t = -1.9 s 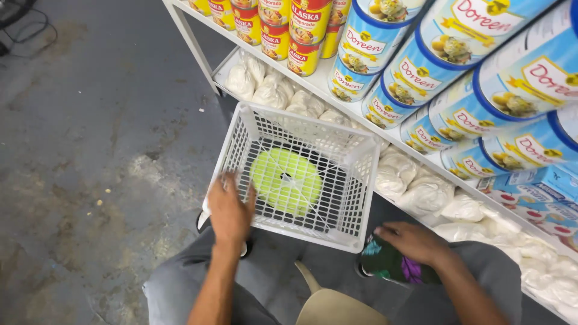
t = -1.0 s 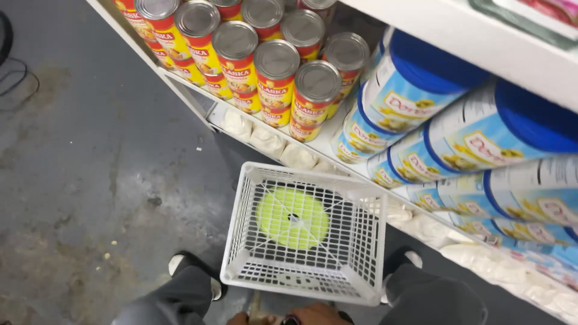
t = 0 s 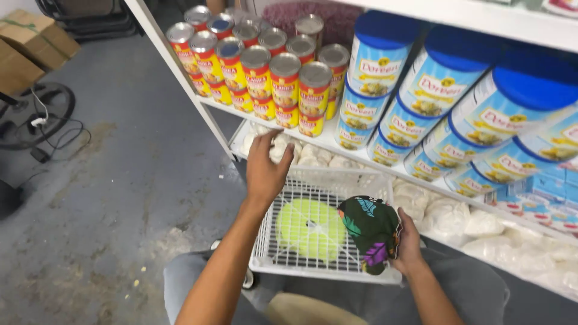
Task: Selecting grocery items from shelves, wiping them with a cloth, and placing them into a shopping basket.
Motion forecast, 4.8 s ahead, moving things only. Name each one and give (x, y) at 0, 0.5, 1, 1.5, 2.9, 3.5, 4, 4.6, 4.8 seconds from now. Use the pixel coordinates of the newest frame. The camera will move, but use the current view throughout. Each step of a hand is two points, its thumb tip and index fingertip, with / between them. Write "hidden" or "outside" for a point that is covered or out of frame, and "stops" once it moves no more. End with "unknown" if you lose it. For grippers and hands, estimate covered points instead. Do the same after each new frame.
dark green leaf-print cloth: (370, 230) (360, 216) (366, 221) (370, 220) (385, 238) outside hidden hidden hidden
red and yellow Alaska milk can: (314, 88) (321, 90) (304, 186) (297, 220) (285, 221) stops
left hand: (292, 149)/(279, 132) (335, 98)/(315, 88) (305, 184)/(274, 165) (300, 230)/(291, 214) (302, 221)/(298, 234) (289, 208)/(289, 215) (291, 205)/(290, 210) (273, 184)/(273, 190) (267, 184)/(270, 189)
right hand: (400, 212)/(376, 210) (392, 198)/(370, 195) (397, 200)/(373, 199) (398, 202)/(378, 201) (400, 222)/(399, 210) outside (514, 198)/(526, 185) (286, 95)/(296, 70) (287, 96)/(296, 78)

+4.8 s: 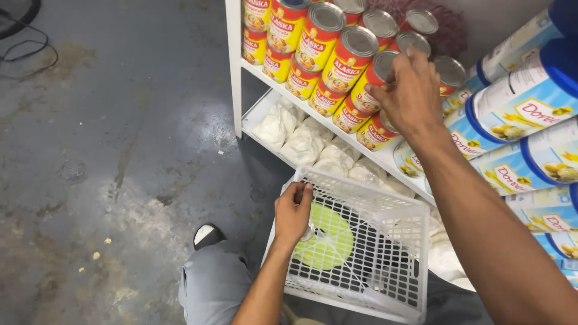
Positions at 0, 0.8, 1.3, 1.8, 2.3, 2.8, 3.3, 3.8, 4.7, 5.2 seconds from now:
red and yellow Alaska milk can: (374, 81) (321, 247) (327, 248) stops
red and yellow Alaska milk can: (412, 43) (412, 43) (412, 43) (389, 62) (390, 193) (352, 255) (349, 269) stops
red and yellow Alaska milk can: (449, 74) (449, 74) (449, 74) (449, 74) (449, 74) (449, 74) (449, 74) (410, 96) (383, 248) (367, 244)
red and yellow Alaska milk can: (377, 132) (377, 132) (377, 132) (377, 132) (377, 132) (377, 132) (377, 132) (377, 132) (377, 132) (393, 138)
left hand: (310, 188)/(308, 193) (303, 213)/(295, 193) (330, 209)/(325, 201) (332, 209)/(325, 205) (335, 212)/(331, 208) (337, 228)/(330, 223) (341, 223)/(334, 216) (340, 220)/(334, 213) (371, 197)/(371, 179) (401, 154)/(394, 140)
right hand: (371, 94)/(392, 75) (319, 253)/(330, 231) (377, 118)/(399, 95) (385, 59)/(423, 36) (389, 210)/(413, 161) (347, 267)/(365, 244) (363, 203)/(370, 185) (423, 100)/(416, 75) (384, 260)/(386, 234) (363, 249)/(368, 230)

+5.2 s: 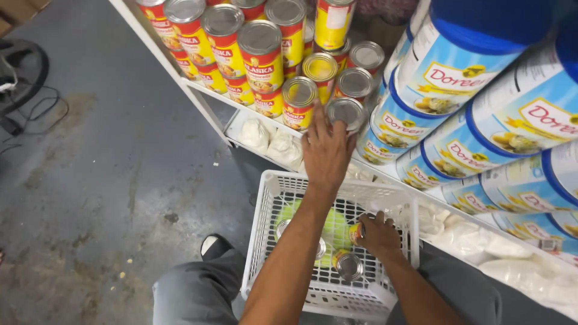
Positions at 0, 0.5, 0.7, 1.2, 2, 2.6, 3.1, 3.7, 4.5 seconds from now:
red and yellow Alaska milk can: (359, 233) (355, 237) (354, 239) (356, 239) (355, 238) (355, 234) (353, 244) (354, 243) hidden
red and yellow Alaska milk can: (343, 118) (288, 191) (284, 247) (289, 258) (284, 260) (284, 259) (284, 271) stops
red and yellow Alaska milk can: (299, 103) (299, 103) (299, 103) (299, 103) (299, 103) (299, 103) (299, 103) (299, 118) (320, 226)
left hand: (355, 134)/(342, 121) (300, 204)/(261, 177) (296, 260)/(273, 228) (294, 275)/(278, 245) (290, 273)/(276, 252) (295, 262)/(280, 242) (312, 192)/(303, 176) (315, 136)/(299, 127) (316, 243)/(312, 209)
right hand: (357, 239)/(361, 218) (352, 249)/(354, 225) (347, 250)/(356, 223) (340, 224)/(348, 207) (347, 228)/(358, 213) (352, 245)/(360, 219) (344, 231)/(353, 209) (344, 227)/(354, 209) (323, 246)/(320, 206)

